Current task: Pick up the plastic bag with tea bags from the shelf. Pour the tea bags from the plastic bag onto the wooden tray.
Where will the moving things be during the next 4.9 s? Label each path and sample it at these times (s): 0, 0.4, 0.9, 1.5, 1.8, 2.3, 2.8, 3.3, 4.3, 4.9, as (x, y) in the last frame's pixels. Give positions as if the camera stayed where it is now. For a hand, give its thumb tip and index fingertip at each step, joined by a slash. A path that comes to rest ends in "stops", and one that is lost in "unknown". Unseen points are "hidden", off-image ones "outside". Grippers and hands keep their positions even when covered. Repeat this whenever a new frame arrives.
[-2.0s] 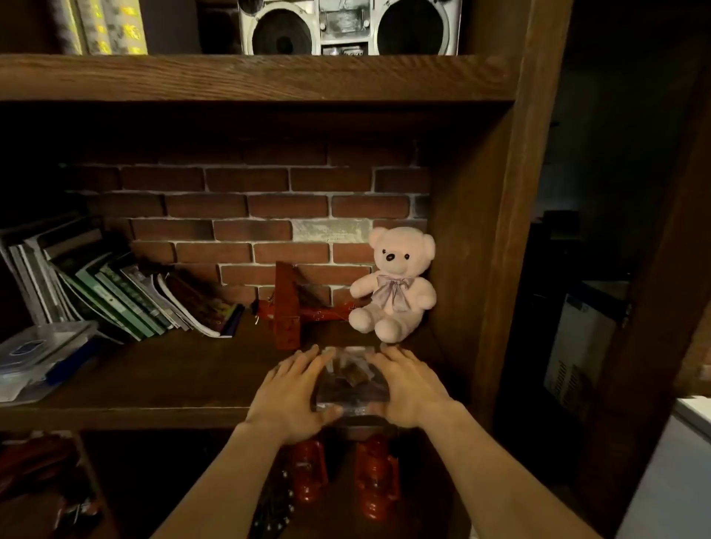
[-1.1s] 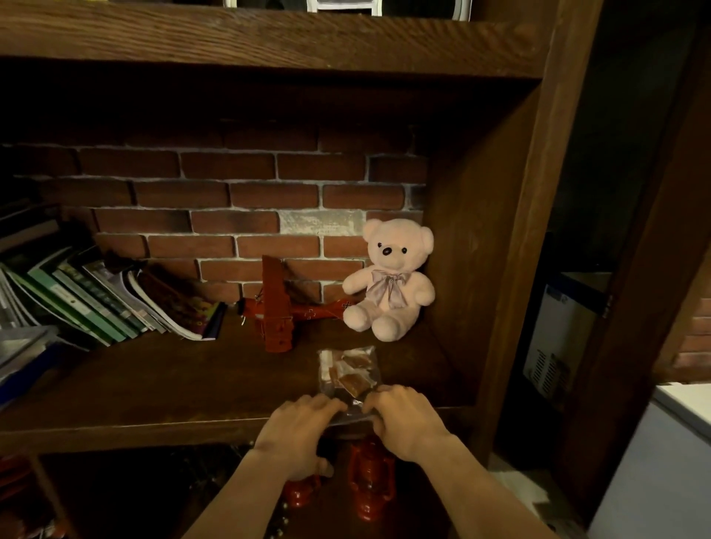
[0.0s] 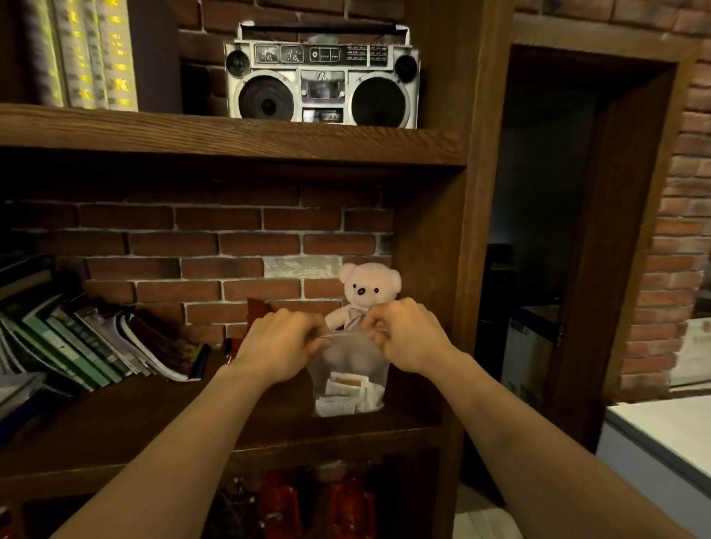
clear plastic zip bag: (349, 373) (415, 412) (615, 458) outside hidden hidden hidden hidden hidden hidden
bunch of orange and white tea bags: (349, 396) (414, 448) (617, 485) hidden hidden hidden hidden hidden hidden hidden
left hand: (329, 337)/(327, 340) (396, 352)/(387, 348) (591, 404)/(593, 405) outside unknown
right hand: (376, 328)/(361, 326) (442, 353)/(430, 352) (672, 431)/(661, 423) unknown

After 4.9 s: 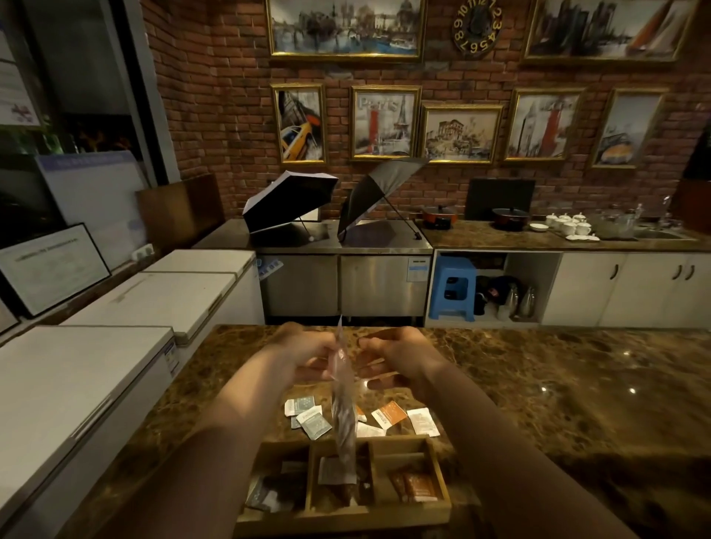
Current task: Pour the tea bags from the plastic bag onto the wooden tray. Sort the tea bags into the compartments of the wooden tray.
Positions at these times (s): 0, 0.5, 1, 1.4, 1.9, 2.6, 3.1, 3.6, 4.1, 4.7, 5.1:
clear plastic zip bag: (343, 402) (343, 399) (342, 404) (345, 378) (336, 365) (339, 353) (362, 403) (368, 437) (371, 439) (358, 425) (357, 425)
bunch of orange and white tea bags: (344, 428) (341, 423) (344, 434) (335, 401) (348, 394) (347, 381) (399, 411) (401, 429) (400, 425) (365, 429) (353, 452)
left hand: (340, 347)/(337, 345) (352, 361)/(346, 351) (314, 352)/(308, 351) (327, 321)/(328, 324) (312, 308)/(312, 310) (322, 300)/(326, 300) (302, 363)/(302, 363) (375, 400)/(375, 375) (387, 410)/(385, 401) (367, 388)/(365, 374) (376, 391)/(375, 368)
right hand: (362, 343)/(360, 346) (351, 346)/(347, 352) (379, 349)/(381, 362) (403, 348)/(392, 361) (362, 420)/(366, 387) (350, 410)/(353, 377) (397, 410)/(396, 392) (401, 430)/(403, 404) (393, 426)/(392, 396) (379, 397)/(376, 368) (377, 400)/(373, 363)

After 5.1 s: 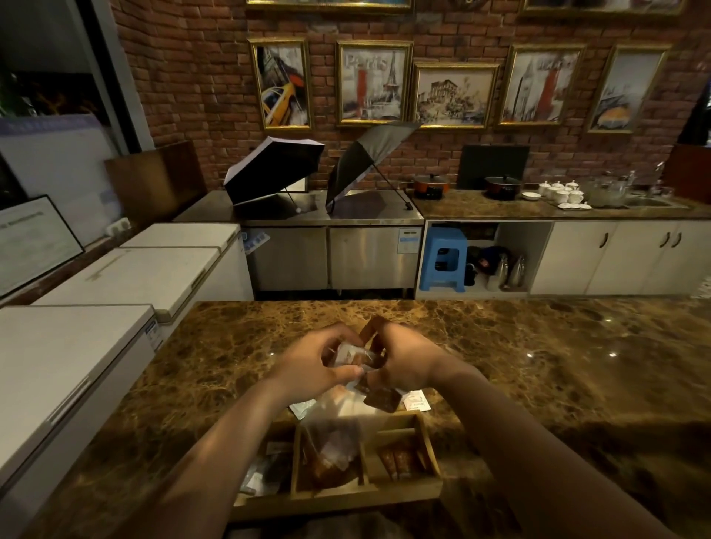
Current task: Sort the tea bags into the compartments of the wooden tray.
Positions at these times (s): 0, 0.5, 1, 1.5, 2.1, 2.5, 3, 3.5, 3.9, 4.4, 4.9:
clear plastic zip bag: (342, 409) (360, 411) (389, 402) (409, 431) (409, 393) (412, 372) (522, 435) (536, 439) stops
bunch of orange and white tea bags: (339, 433) (346, 457) (354, 466) (362, 462) stops
left hand: (362, 370)/(361, 346) (363, 366)/(357, 351) (396, 356)/(385, 339) (405, 388)/(400, 380) (386, 369)/(393, 339) (387, 344)/(377, 317) (372, 366)/(365, 341) (350, 436)/(349, 402) (336, 470)/(352, 451) (346, 398)/(346, 380) (348, 386)/(353, 376)
right hand: (364, 379)/(360, 341) (391, 391)/(388, 364) (401, 361)/(405, 346) (415, 383)/(417, 383) (411, 360)/(416, 329) (443, 365)/(444, 357) (545, 419)/(555, 415) (387, 452)/(383, 434) (385, 474)/(373, 465) (415, 383)/(404, 372) (404, 387)/(394, 372)

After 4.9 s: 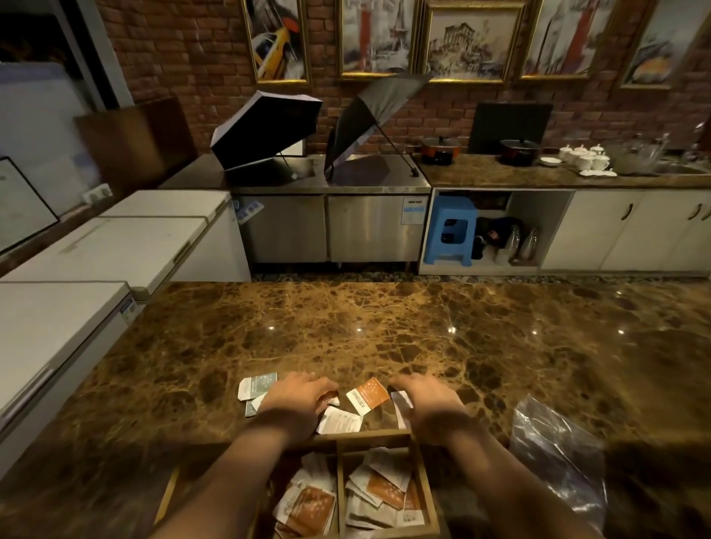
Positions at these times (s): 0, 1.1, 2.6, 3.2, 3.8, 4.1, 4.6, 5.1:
white-backed tea bag: (401, 409) hidden (381, 485) (381, 485) (381, 485) hidden hidden hidden
white-backed tea bag: (339, 421) (344, 418) (310, 490) (310, 490) (310, 490) hidden hidden hidden
orange tea bag: (368, 396) (368, 396) (365, 396) (364, 408) (372, 417) (360, 491) (361, 502) hidden
orange tea bag: (332, 399) hidden (314, 404) (318, 409) (311, 410) (323, 480) (314, 479) (314, 479)
left hand: (330, 393)/(337, 379) (343, 407)/(347, 402) (317, 417)/(324, 385) (312, 401)/(321, 395) (306, 422)/(317, 389) outside/(303, 510) (315, 516)/(319, 493) (257, 427)/(263, 402)
right hand: (397, 396)/(386, 376) (413, 426)/(400, 421) (376, 405)/(369, 387) (375, 399)/(373, 399) (373, 427)/(360, 408) (365, 506)/(363, 484) (363, 518)/(364, 495) (330, 426)/(326, 405)

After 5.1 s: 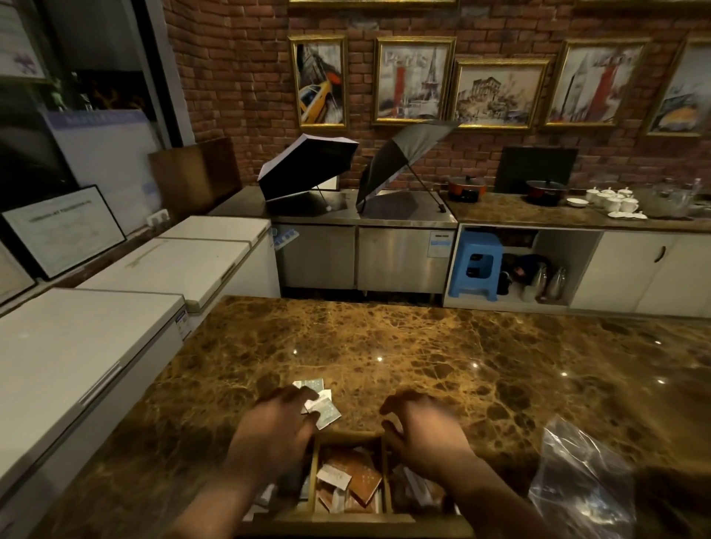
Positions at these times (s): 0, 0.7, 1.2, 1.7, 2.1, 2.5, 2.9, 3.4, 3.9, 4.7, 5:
pale green tea bag: (323, 411) (317, 405) (315, 409) (314, 400) (301, 432) (293, 467) (287, 483) hidden hidden hidden hidden
pale green tea bag: (309, 386) (311, 386) (293, 385) (273, 412) (264, 477) (265, 485) (265, 485) hidden hidden hidden hidden
pale green tea bag: (304, 403) (304, 403) (304, 403) (304, 403) (304, 403) (304, 403) (304, 403) (319, 398) (311, 398) (283, 466) (283, 473)
left hand: (319, 413)/(322, 394) (306, 392)/(316, 376) (291, 393)/(291, 375) (280, 421)/(280, 398) (270, 501)/(263, 474) (251, 448)/(252, 418) (294, 400)/(297, 375) (319, 406)/(321, 380) (308, 405)/(306, 391) (271, 492)/(268, 494) (288, 443)/(287, 421)
right hand: (380, 417)/(375, 401) (318, 408)/(316, 401) (320, 398)/(318, 395) (318, 390)/(307, 384) (309, 424)/(295, 410) (291, 451)/(291, 433) (326, 410)/(322, 392) (349, 399)/(351, 387) (350, 402)/(353, 388) (343, 407)/(356, 399) (341, 410)/(351, 393)

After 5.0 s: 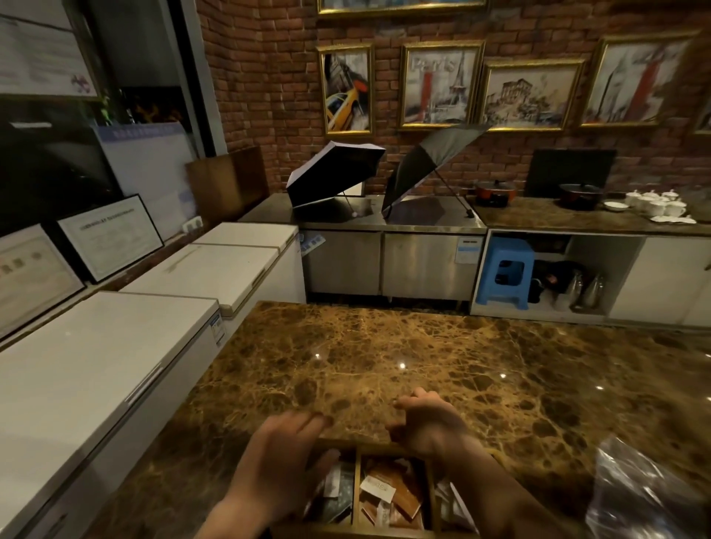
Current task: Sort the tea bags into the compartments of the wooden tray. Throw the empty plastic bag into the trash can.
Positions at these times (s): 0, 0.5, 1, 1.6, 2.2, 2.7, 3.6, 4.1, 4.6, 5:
clear plastic zip bag: (644, 491) (644, 491) (613, 510) (611, 517) (577, 504) (531, 439) (256, 429) outside outside outside
left hand: (335, 453)/(333, 430) (386, 425)/(373, 373) (617, 505)/(582, 433) (657, 523)/(620, 471) (592, 467)/(608, 439) (508, 407)/(534, 398) (181, 468)/(172, 445) outside unknown
right hand: (384, 421)/(392, 403) (444, 431)/(450, 406) (667, 511)/(663, 474) outside (689, 476)/(685, 449) (639, 436)/(638, 428) (282, 401)/(296, 377) outside outside outside

